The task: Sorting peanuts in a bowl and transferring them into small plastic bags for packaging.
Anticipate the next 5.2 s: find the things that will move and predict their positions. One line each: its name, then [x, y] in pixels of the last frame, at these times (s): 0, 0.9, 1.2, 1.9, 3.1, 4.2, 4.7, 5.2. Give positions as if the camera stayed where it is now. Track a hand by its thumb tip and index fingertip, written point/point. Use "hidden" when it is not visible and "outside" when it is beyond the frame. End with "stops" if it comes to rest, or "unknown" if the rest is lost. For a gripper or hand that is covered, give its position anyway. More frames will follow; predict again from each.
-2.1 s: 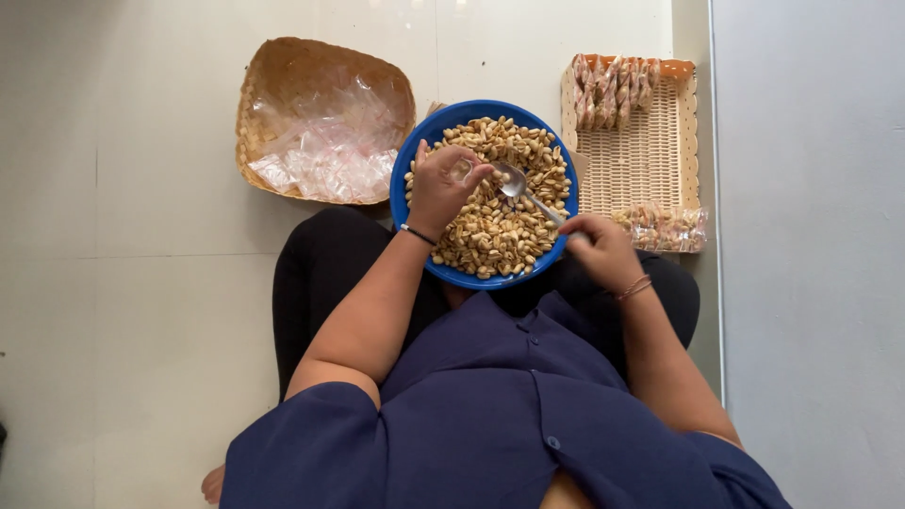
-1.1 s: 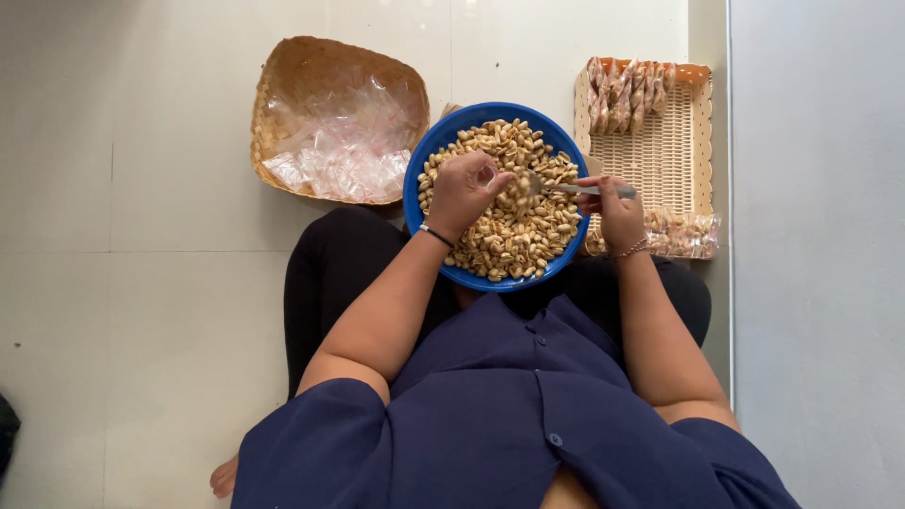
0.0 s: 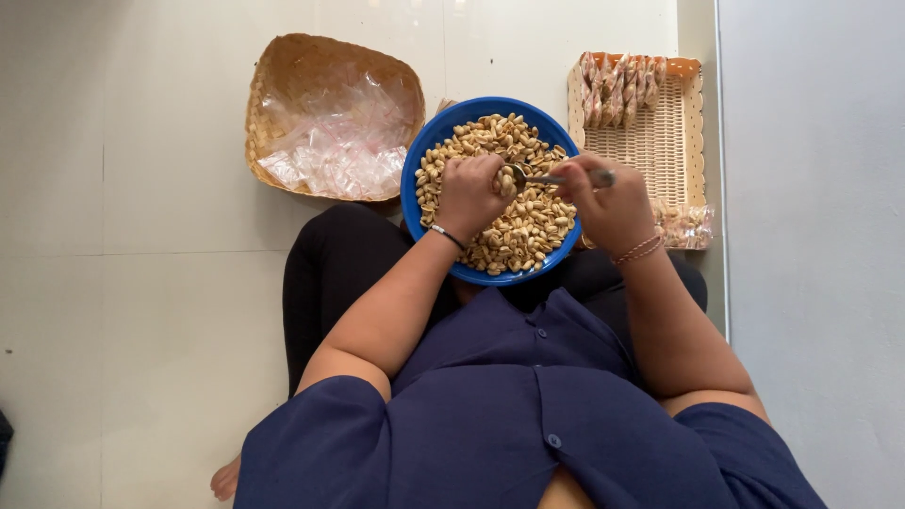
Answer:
metal spoon: [552, 180] [541, 187] [539, 187] [581, 185] [564, 179] [555, 189] [579, 180] [571, 188]
left hand: [511, 189]/[501, 175] [518, 193]/[509, 177] [512, 189]/[507, 173] [523, 183]/[500, 181] [516, 190]/[504, 176] [515, 185]/[507, 177] [518, 185]/[504, 178] [517, 186]/[508, 158]
right hand: [564, 167]/[554, 177] [554, 184]/[548, 190] [551, 184]/[546, 190] [612, 167]/[593, 177] [581, 174]/[572, 177] [577, 182]/[561, 191] [605, 180]/[589, 184] [599, 182]/[580, 188]

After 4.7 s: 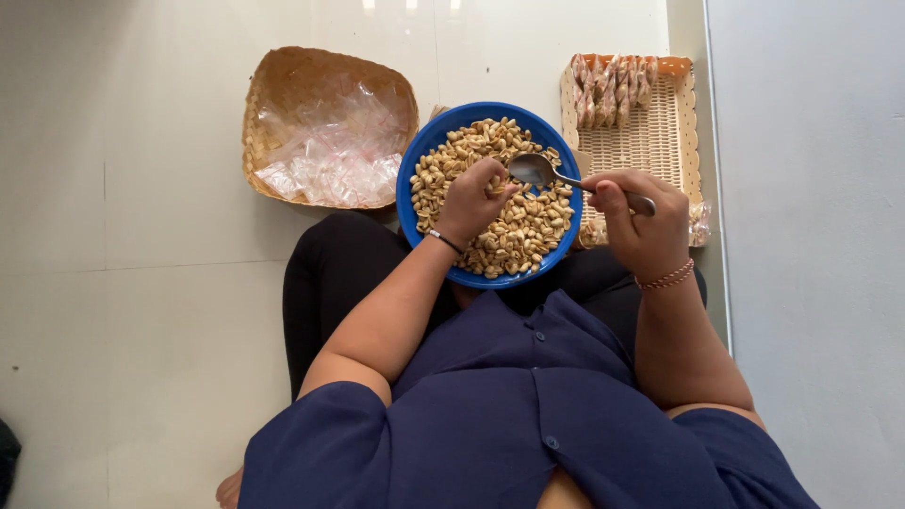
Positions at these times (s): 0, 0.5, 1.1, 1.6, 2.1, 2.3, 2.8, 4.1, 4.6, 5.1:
metal spoon: [575, 182] [567, 191] [529, 209] [539, 203] [558, 191] [539, 202] [585, 174] [532, 209] stops
small clear plastic bag: [496, 187] [495, 187] [496, 195] [498, 194] [499, 189] [498, 193] [492, 184] [520, 198] stops
left hand: [515, 188]/[501, 181] [515, 190]/[505, 162] [513, 192]/[513, 167] [508, 188]/[513, 161] [510, 185]/[511, 154] [505, 186]/[513, 154] [522, 194]/[490, 130] [529, 211]/[529, 179] [526, 199]/[523, 178] [520, 201]/[519, 187]
right hand: [601, 182]/[585, 187] [595, 185]/[576, 191] [533, 210]/[530, 211] [549, 205]/[541, 203] [575, 192]/[566, 193] [550, 205]/[545, 203] [627, 168]/[601, 177] [528, 197]/[532, 194] stops

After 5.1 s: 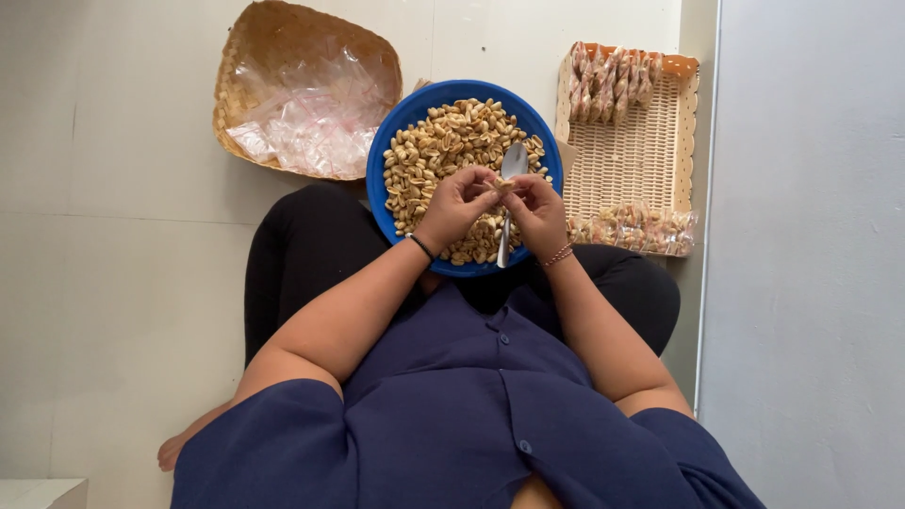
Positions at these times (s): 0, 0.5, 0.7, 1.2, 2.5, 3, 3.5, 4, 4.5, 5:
small clear plastic bag: [499, 188] [500, 190] [502, 188] [493, 190] [507, 194] [503, 191] [503, 194] [504, 193] [511, 191] [623, 204]
left hand: [498, 195]/[498, 181] [501, 197]/[500, 186] [503, 196]/[504, 184] [503, 195]/[497, 174] [503, 212]/[503, 192] [502, 200]/[503, 179] [501, 201]/[504, 188] [502, 206]/[503, 189] [508, 214]/[505, 167] [472, 141]/[472, 125]
right hand: [504, 194]/[509, 184] [503, 195]/[509, 186] [512, 190]/[510, 189] [502, 197]/[503, 193] [507, 201]/[514, 183] [514, 195]/[522, 178] [506, 199]/[505, 193] [506, 201]/[522, 178] [513, 197]/[518, 187] [616, 197]/[622, 191]

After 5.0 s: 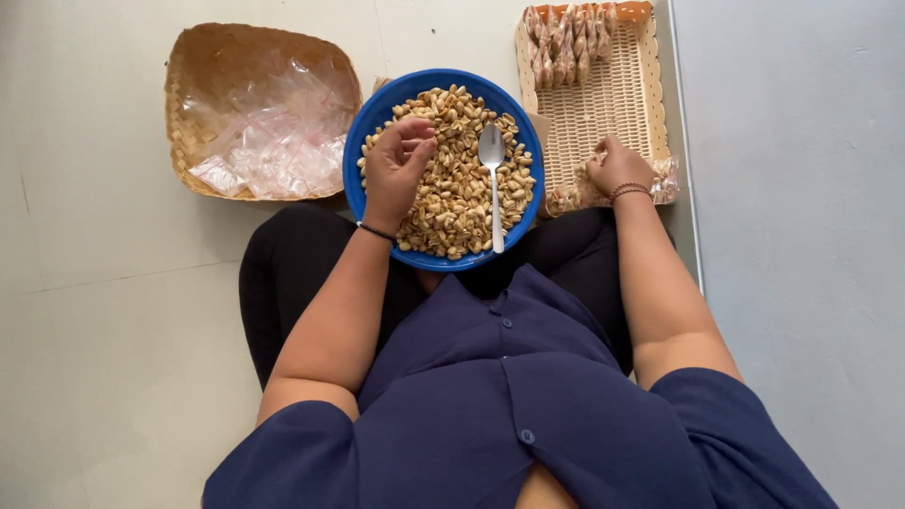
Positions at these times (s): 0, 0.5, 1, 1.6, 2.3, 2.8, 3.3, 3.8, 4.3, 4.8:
small clear plastic bag: [597, 170] [583, 184] [569, 205] stops
small clear plastic bag: hidden hidden hidden hidden [294, 132] [458, 223] [475, 220] [469, 215] [453, 191] [446, 188]
left hand: [432, 137]/[430, 121] [369, 116]/[363, 105] [272, 130]/[247, 117] [305, 121]/[304, 121] [281, 100]/[281, 101] [461, 205]/[465, 199] [476, 219]/[465, 219] [468, 214]/[467, 216] [464, 210]/[465, 208] [468, 206]/[464, 207]
right hand: [594, 162]/[599, 155] [585, 172]/[587, 160] [587, 159]/[587, 151] [579, 167]/[579, 162] [593, 156]/[591, 147] [469, 216]/[462, 217] [476, 221]/[480, 224] [472, 218]/[476, 226] [484, 214]/[470, 208] [477, 215]/[464, 206]

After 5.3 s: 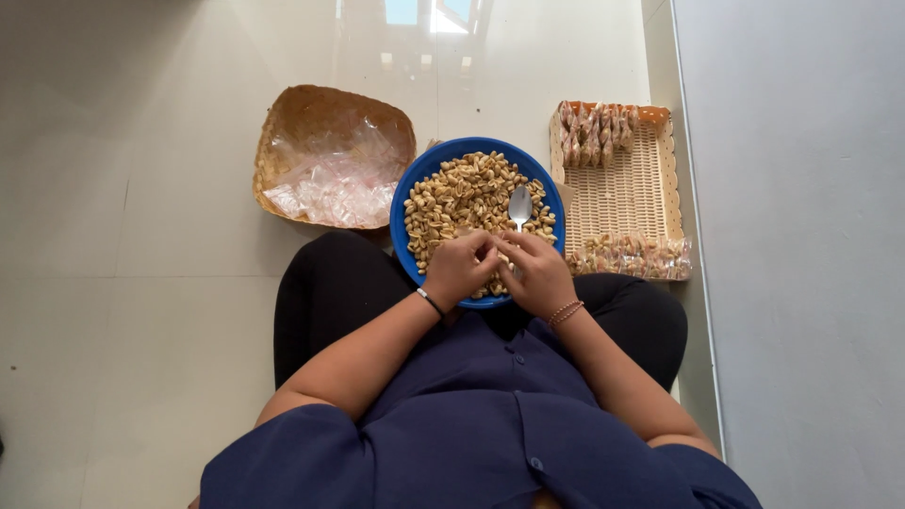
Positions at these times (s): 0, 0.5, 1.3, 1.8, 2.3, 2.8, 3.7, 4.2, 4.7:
metal spoon: [518, 242] [518, 242] [518, 242] [518, 242] [518, 229] [546, 193] [552, 206] [508, 205] [518, 197]
small clear plastic bag: [491, 247] [492, 254] [492, 256] [448, 223] [450, 219] [451, 223] [460, 221] [469, 223] [474, 221]
left hand: [495, 252]/[490, 254] [499, 277]/[502, 241] [498, 261]/[495, 250] [469, 214]/[453, 219] [468, 206]/[452, 217] [474, 216]/[459, 226] [475, 218]/[459, 218] [465, 226]/[467, 214] [484, 227]/[476, 208]
right hand: [498, 260]/[492, 241] [507, 251]/[502, 256] [493, 260]/[491, 259] [525, 292]/[507, 287] [519, 278]/[511, 276] [601, 183]/[574, 182] [625, 191]/[589, 201] [547, 192]/[529, 206] [574, 182]/[552, 199]

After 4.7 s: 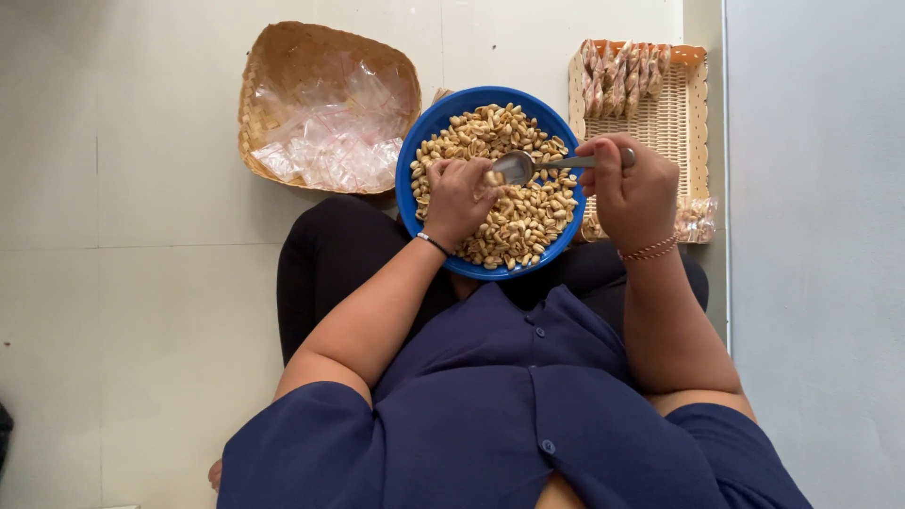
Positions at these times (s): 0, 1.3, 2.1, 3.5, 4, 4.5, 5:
metal spoon: [560, 164] [604, 160] [591, 169] [541, 183] [535, 191] [557, 179] [555, 177]
left hand: [498, 189]/[490, 169] [507, 198]/[493, 192] [501, 190]/[485, 185] [501, 193]/[488, 182] [494, 187]/[491, 182] [498, 188]/[488, 171] [499, 186]/[485, 177]
right hand: [606, 139]/[578, 159] [650, 138]/[623, 154] [655, 144]/[622, 157] [580, 166]/[560, 176] [565, 181]/[552, 183] [598, 170]/[575, 176] [605, 154]/[579, 167]

